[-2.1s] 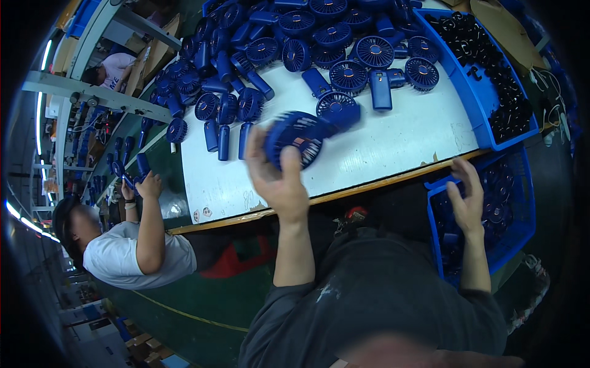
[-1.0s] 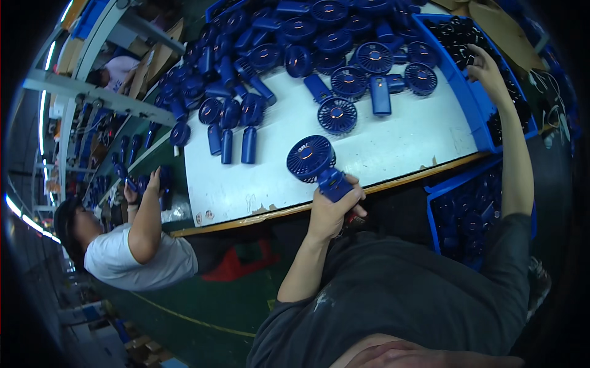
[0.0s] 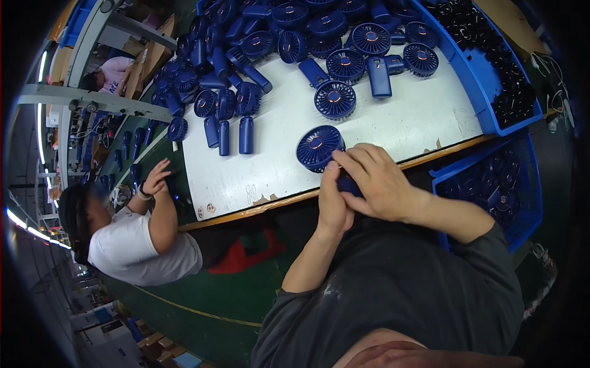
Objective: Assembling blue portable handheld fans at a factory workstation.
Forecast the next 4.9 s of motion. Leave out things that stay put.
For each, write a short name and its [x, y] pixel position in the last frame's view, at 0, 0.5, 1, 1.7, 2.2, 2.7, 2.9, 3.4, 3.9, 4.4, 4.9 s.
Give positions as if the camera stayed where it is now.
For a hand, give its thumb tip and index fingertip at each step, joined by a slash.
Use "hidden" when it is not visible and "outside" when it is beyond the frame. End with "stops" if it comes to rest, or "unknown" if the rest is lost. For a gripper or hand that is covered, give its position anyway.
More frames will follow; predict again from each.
blue handheld fan: [328, 158] [506, 170] [506, 184] hidden hidden hidden hidden hidden hidden hidden hidden
blue handheld fan: [247, 67] [247, 67] [239, 62] [407, 147] [363, 172] [352, 156] [317, 165] [315, 164] [326, 162] [505, 167] [501, 175]
small black clip: hidden hidden hidden hidden hidden hidden [474, 48] [358, 171] hidden hidden hidden
left hand: [338, 165]/[353, 152] [289, 82]/[265, 73] [267, 74]/[261, 72] [376, 192]/[371, 159] [330, 148]/[366, 146] [360, 208]/[362, 179] [361, 194]/[360, 173] [352, 178]/[352, 164] [330, 164]/[356, 153] [264, 135]/[221, 116] [257, 140]/[233, 126]
right hand: [348, 192]/[340, 158] [491, 185]/[499, 172] [497, 199]/[507, 195] [396, 176]/[382, 155] [365, 212]/[371, 188] [465, 60]/[463, 51] [473, 59]/[467, 42] [366, 176]/[353, 159] [350, 194]/[340, 156] [487, 180]/[493, 170] [485, 187]/[498, 182]

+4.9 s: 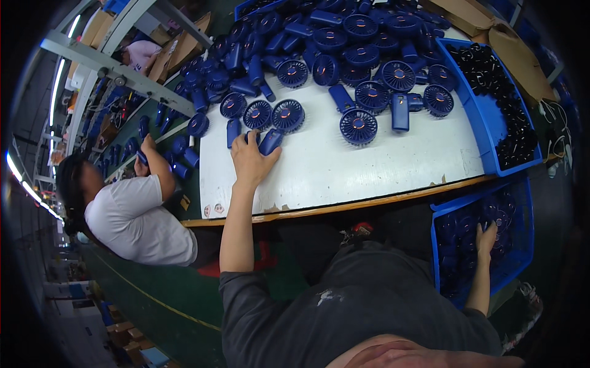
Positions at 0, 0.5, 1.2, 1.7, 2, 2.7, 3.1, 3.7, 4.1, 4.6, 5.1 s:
blue handheld fan: [496, 214] [485, 207] [482, 210] [482, 211] [486, 213] [487, 211] [487, 211] [487, 211] hidden hidden hidden
pair of blue handheld fans: [268, 124] [299, 55] [372, 3] [380, 5] [380, 5] hidden hidden hidden hidden hidden hidden
blue handheld fan: [233, 116] [233, 116] [233, 116] [234, 114] [294, 25] [339, 36] hidden hidden hidden hidden hidden
blue handheld fan: [352, 117] [352, 117] [352, 117] [352, 117] [352, 117] [352, 117] [351, 120] [363, 188] [380, 176] [349, 185] [340, 180]
left hand: [276, 152]/[255, 134] [302, 91]/[282, 80] [372, 13]/[355, 2] [237, 132]/[220, 124] [291, 50]/[272, 38] [338, 49]/[338, 36] [331, 129]/[351, 109] [359, 183]/[348, 164] [385, 208]/[394, 181] [373, 220]/[370, 205] [374, 204]/[372, 191]
right hand: [480, 225]/[493, 221] [475, 220]/[488, 215] [470, 230]/[486, 222] [475, 228]/[490, 220] [474, 230]/[489, 222] [472, 230]/[482, 224] [435, 210]/[442, 198] [366, 221]/[367, 204] [415, 179]/[413, 170] [496, 109]/[495, 106] [486, 99]/[484, 93]

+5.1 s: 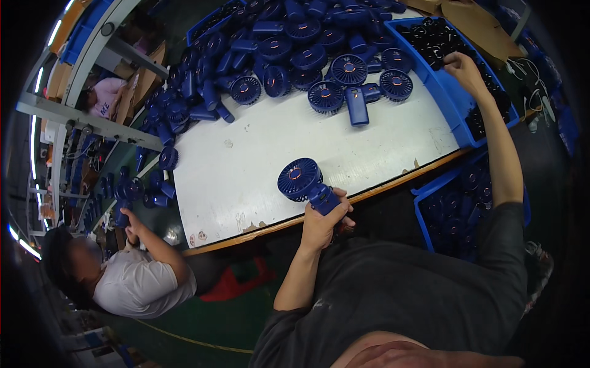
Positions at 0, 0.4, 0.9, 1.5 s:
blue handheld fan: [309, 187] [300, 186] [320, 196] [430, 185]
small black clip: [444, 62] [344, 186] [316, 193] hidden
left hand: [347, 204]/[344, 192] [342, 192]/[335, 180] [320, 203]/[347, 194] [286, 171]/[269, 139]
right hand: [448, 72]/[446, 67] [351, 198]/[352, 185] [332, 194]/[318, 182] [406, 210]/[405, 190]

